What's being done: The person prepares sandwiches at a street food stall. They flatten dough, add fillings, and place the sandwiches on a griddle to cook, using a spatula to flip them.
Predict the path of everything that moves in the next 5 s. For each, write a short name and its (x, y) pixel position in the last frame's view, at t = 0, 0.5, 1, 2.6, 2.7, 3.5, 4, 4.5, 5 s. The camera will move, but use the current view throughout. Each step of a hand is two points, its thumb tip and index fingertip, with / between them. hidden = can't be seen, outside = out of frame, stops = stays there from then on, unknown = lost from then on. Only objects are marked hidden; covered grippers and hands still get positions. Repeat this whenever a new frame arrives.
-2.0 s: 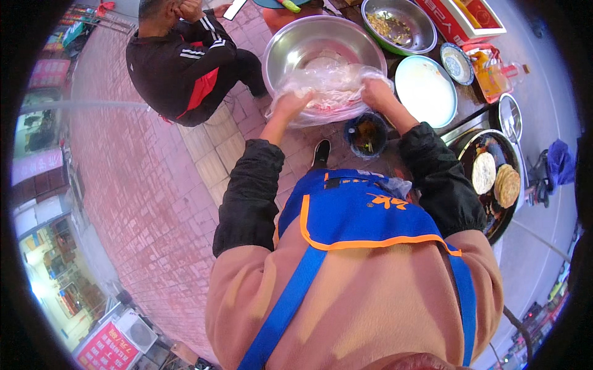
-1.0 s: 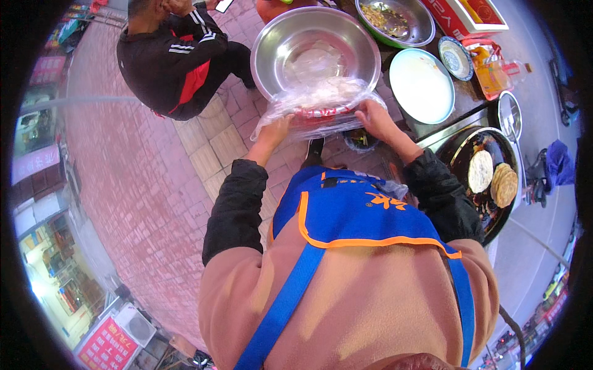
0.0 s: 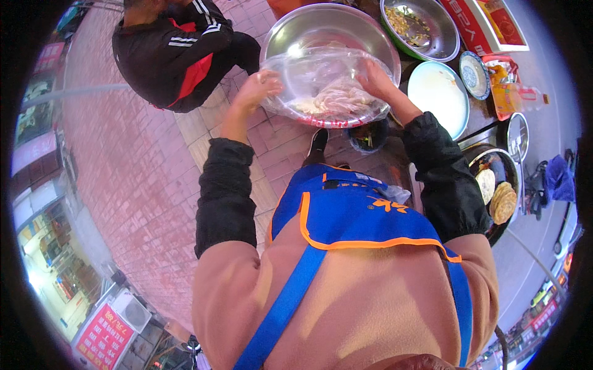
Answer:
left hand: (278, 78)/(280, 77) (291, 83)/(291, 82) (292, 74)/(292, 71) (307, 110)/(303, 84) (306, 110)/(303, 83) (307, 90)/(305, 86) (304, 89)/(309, 87) (298, 72)/(297, 70) (297, 72)/(293, 69)
right hand: (357, 73)/(361, 62) (336, 109)/(331, 100) (299, 105)/(296, 95) (334, 92)/(332, 87) (339, 90)/(336, 85) (327, 97)/(336, 79) (325, 93)/(326, 95) (318, 100)/(322, 98) (360, 109)/(360, 106)

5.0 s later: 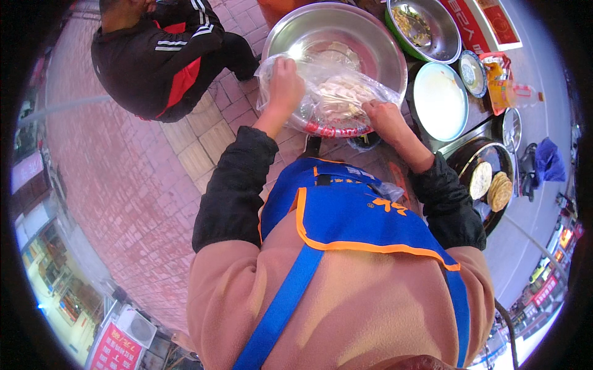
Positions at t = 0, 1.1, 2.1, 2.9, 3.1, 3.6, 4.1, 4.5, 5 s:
left hand: (301, 76)/(296, 73) (304, 89)/(301, 88) (309, 88)/(301, 87) (302, 89)/(302, 90) (295, 90)/(299, 90) (303, 91)/(298, 91) (304, 93)/(302, 92) (298, 87)/(297, 81) (311, 109)/(305, 81)
right hand: (369, 113)/(369, 111) (345, 80)/(343, 84) (326, 94)/(325, 95) (326, 90)/(325, 91) (340, 88)/(341, 90) (312, 95)/(310, 99) (311, 95)/(312, 101) (351, 101)/(347, 95) (337, 103)/(331, 84)

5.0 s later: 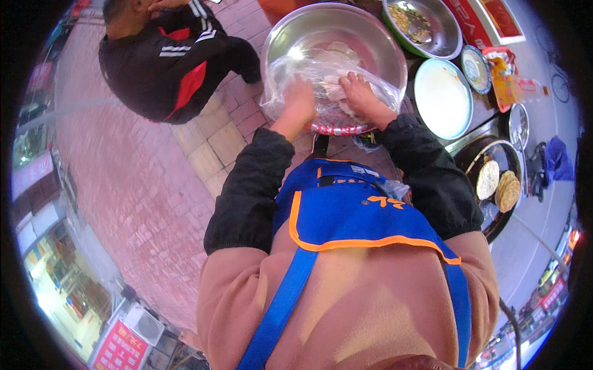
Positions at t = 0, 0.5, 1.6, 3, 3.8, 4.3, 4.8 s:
clear plastic bag with red print: (329, 91) (341, 81) stops
long-handled metal spatula: hidden (540, 151) (529, 152) (458, 245) (469, 236) (499, 226) (515, 221)
left hand: (313, 109)/(306, 82) (355, 79)/(359, 82) (426, 104)/(447, 95) (422, 109)/(449, 97) (422, 105)/(451, 96) (423, 102)/(450, 95) (431, 99)/(456, 95)
right hand: (339, 103)/(332, 84) (378, 76)/(369, 65) (512, 146)/(511, 147) (447, 250)/(446, 252) (466, 224)/(459, 232) (500, 216)/(498, 222) (519, 224)/(518, 226)

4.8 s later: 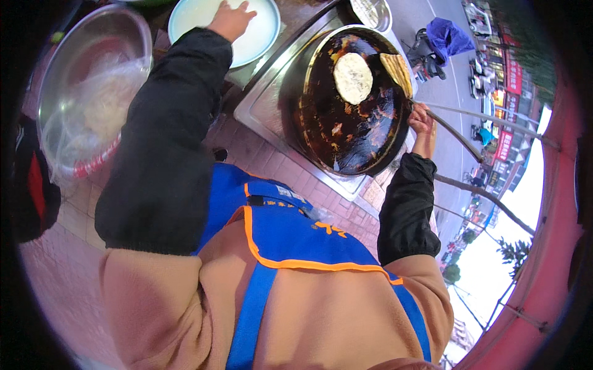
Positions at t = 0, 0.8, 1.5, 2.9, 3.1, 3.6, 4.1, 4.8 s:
long-handled metal spatula: (419, 106) (393, 152) (355, 125) (366, 130) (393, 87) (379, 19) (368, 16) (379, 16)
pale round flatbread: (353, 78) (353, 78) (352, 66) (341, 62) stops
left hand: (222, 35)/(253, 11) (216, 44)/(248, 15) (209, 51)/(243, 14) (217, 53)/(246, 17) (217, 54)/(247, 17) (212, 54)/(244, 17) (213, 56)/(244, 17) (213, 34)/(218, 25)
right hand: (426, 107)/(427, 110) (394, 142)/(391, 152) (344, 116)/(344, 130) (354, 131)/(351, 148) (382, 103)/(385, 115) (381, 36)/(382, 35) (376, 27)/(375, 30) outside

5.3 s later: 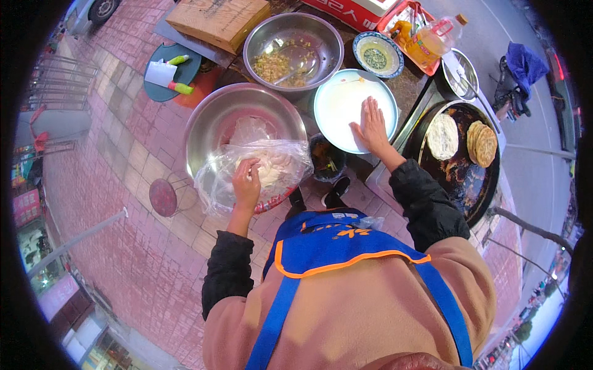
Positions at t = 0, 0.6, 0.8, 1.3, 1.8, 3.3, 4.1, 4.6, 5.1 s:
large lump of dough: (269, 171) (269, 171) (269, 171) (265, 163) (256, 158) (268, 172) (257, 164) stops
small piece of dough: hidden hidden hidden hidden hidden (263, 157) (274, 144) (346, 137) (356, 115)
left hand: (256, 166)/(258, 162) (255, 176)/(252, 169) (256, 174)/(250, 163) (254, 161)/(247, 149) (243, 153)/(243, 144) (265, 168)/(261, 157) (276, 143)/(255, 121) (341, 119)/(353, 123) (336, 139)/(333, 136)
right hand: (354, 122)/(364, 103) (361, 95)/(362, 82) (350, 100)/(347, 94) (290, 148)/(295, 155) (271, 173)/(254, 163) (264, 165)/(258, 152) (277, 140)/(256, 120) (349, 126)/(346, 116) (353, 114)/(365, 97)

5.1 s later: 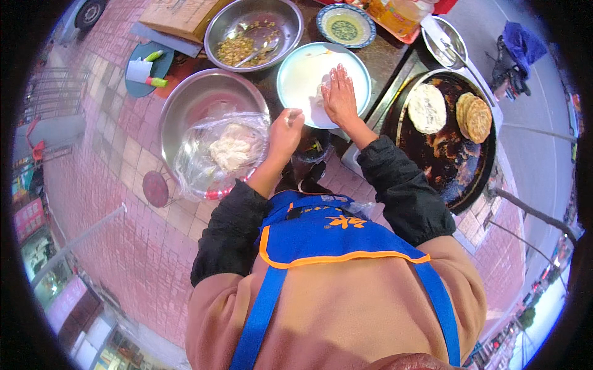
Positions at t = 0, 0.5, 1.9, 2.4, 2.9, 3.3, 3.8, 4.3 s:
small piece of dough: (325, 90) (323, 89) (317, 86) (324, 73) (300, 95) (219, 129) (207, 140) (199, 131)
metal spoon: (257, 54) (257, 54) (257, 54) (257, 54) (256, 56) (255, 57) (255, 26) (258, 36)
left hand: (301, 115)/(300, 112) (326, 108)/(318, 80) (313, 107)/(303, 84) (296, 81)/(315, 85) (285, 77)/(309, 67) (202, 126)/(216, 106) (190, 140)/(205, 120) (177, 132)/(195, 109)
right hand: (322, 89)/(334, 69) (326, 98)/(330, 75) (320, 100)/(313, 83) (337, 64)/(334, 67) (300, 78)/(301, 64) (262, 52)/(262, 49) (248, 16)/(247, 14) (274, 33)/(265, 31)

